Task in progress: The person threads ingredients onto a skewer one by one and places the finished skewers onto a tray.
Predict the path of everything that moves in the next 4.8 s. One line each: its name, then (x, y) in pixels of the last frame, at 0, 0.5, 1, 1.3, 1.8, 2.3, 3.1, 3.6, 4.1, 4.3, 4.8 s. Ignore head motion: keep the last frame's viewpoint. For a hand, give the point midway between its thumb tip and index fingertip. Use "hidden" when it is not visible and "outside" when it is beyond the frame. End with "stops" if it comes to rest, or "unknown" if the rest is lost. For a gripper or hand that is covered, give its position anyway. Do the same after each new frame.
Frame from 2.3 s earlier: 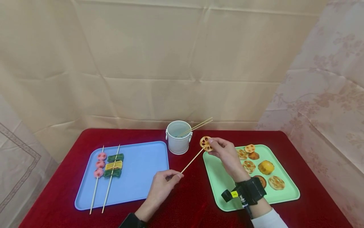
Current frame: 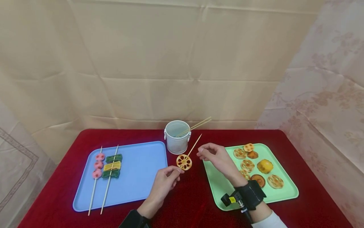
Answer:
wooden skewer: (181, 165) (179, 166) (177, 167) (177, 167) (177, 167) (177, 167) (179, 169) (183, 172) stops
lotus root slice: (184, 162) (181, 163) (179, 163) (179, 164) (179, 164) (179, 164) (182, 167) (185, 170) stops
pale onion wedge: (228, 165) (228, 165) (228, 165) (228, 165) (228, 164) (226, 160) (213, 145) (210, 141) (206, 143) (204, 145) (198, 154)
left hand: (182, 171) (180, 171) (178, 172) (178, 172) (178, 172) (177, 173) (180, 176) (183, 178) stops
right hand: (199, 150) (217, 150) (226, 156) (227, 160) (227, 163) (225, 160) (214, 143) (211, 139) (208, 140) (206, 143) (198, 150)

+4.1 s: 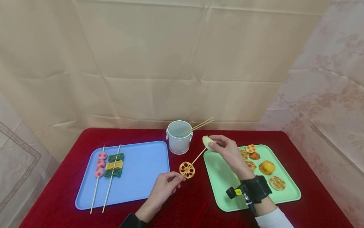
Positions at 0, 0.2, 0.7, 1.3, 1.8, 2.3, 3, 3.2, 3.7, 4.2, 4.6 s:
wooden skewer: (184, 172) (184, 172) (184, 171) (184, 171) (183, 172) (183, 171) (178, 172) (178, 172) (177, 172) stops
lotus root slice: (187, 170) (188, 169) (187, 168) (187, 168) (186, 169) (185, 169) (181, 169) (181, 169) (181, 168) stops
pale onion wedge: (208, 143) (206, 146) (199, 154) (196, 158) (195, 159) (194, 159) (190, 159) (191, 159) (190, 158) stops
left hand: (184, 179) (185, 178) (184, 176) (183, 178) (183, 178) (183, 177) (179, 178) (179, 178) (178, 178) stops
right hand: (210, 140) (207, 143) (200, 150) (196, 155) (195, 157) (199, 152) (226, 144) (230, 148) (238, 165) (241, 175) (240, 177)

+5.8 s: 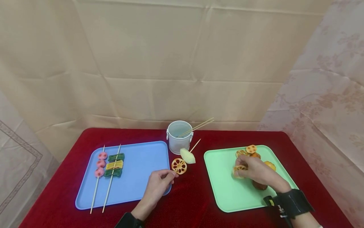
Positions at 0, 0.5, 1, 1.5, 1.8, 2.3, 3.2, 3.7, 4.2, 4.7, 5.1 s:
wooden skewer: (176, 169) (176, 169) (179, 171) (183, 173) stops
lotus root slice: (179, 166) (179, 167) (182, 167) (185, 170) stops
pale onion wedge: (188, 156) (188, 156) (191, 157) (195, 160) stops
lotus root slice: (239, 171) (231, 159) (222, 146) (217, 141) (215, 140) (211, 143) (203, 148) (201, 151) stops
left hand: (177, 175) (177, 175) (179, 177) (182, 179) (183, 181) (183, 180) (182, 179) stops
right hand: (236, 171) (227, 157) (222, 143) (219, 137) (218, 135) (213, 137) (207, 145) (204, 148) (206, 147) (203, 149) (204, 149)

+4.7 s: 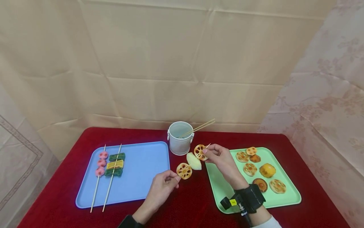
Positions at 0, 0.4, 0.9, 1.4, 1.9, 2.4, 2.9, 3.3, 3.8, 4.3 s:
wooden skewer: (181, 174) (182, 174) (181, 176) (160, 175) (142, 175) (130, 175) stops
lotus root slice: (184, 171) (184, 171) (184, 173) (163, 171) (144, 171) (131, 170) (129, 172) stops
pale onion wedge: (194, 161) (194, 161) (194, 164) (172, 161) (150, 159) (135, 159) (131, 161) stops
lotus root slice: (201, 152) (201, 152) (202, 155) (178, 150) (155, 148) (137, 148) (134, 152) stops
left hand: (181, 179) (181, 178) (179, 180) (160, 179) (142, 180) (131, 180) (129, 182) (129, 182) (144, 164) (168, 152)
right hand: (204, 150) (204, 150) (206, 148) (214, 144) (214, 144) (213, 145) (211, 146) (211, 146) (212, 146) (216, 143)

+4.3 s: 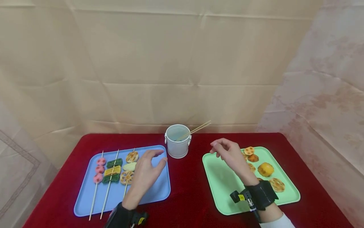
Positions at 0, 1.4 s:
wooden skewer: (193, 130) (206, 121)
right hand: (213, 144) (219, 117)

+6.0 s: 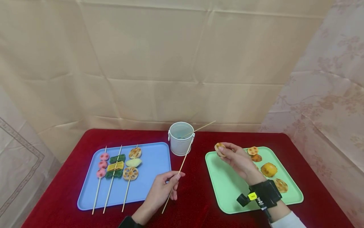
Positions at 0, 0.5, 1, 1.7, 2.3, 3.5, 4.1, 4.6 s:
wooden skewer: (179, 174) (183, 182) (184, 183) (183, 177) (185, 174) (186, 168) stops
lotus root slice: (221, 150) (212, 146) (209, 146) (204, 148) (200, 148) (190, 162) (187, 163) (185, 164)
left hand: (183, 175) (188, 183) (189, 185) (186, 178) (186, 178) (188, 170) (185, 172) (183, 172)
right hand: (220, 146) (215, 143) (212, 143) (207, 144) (204, 144) (194, 156) (221, 154) (239, 162)

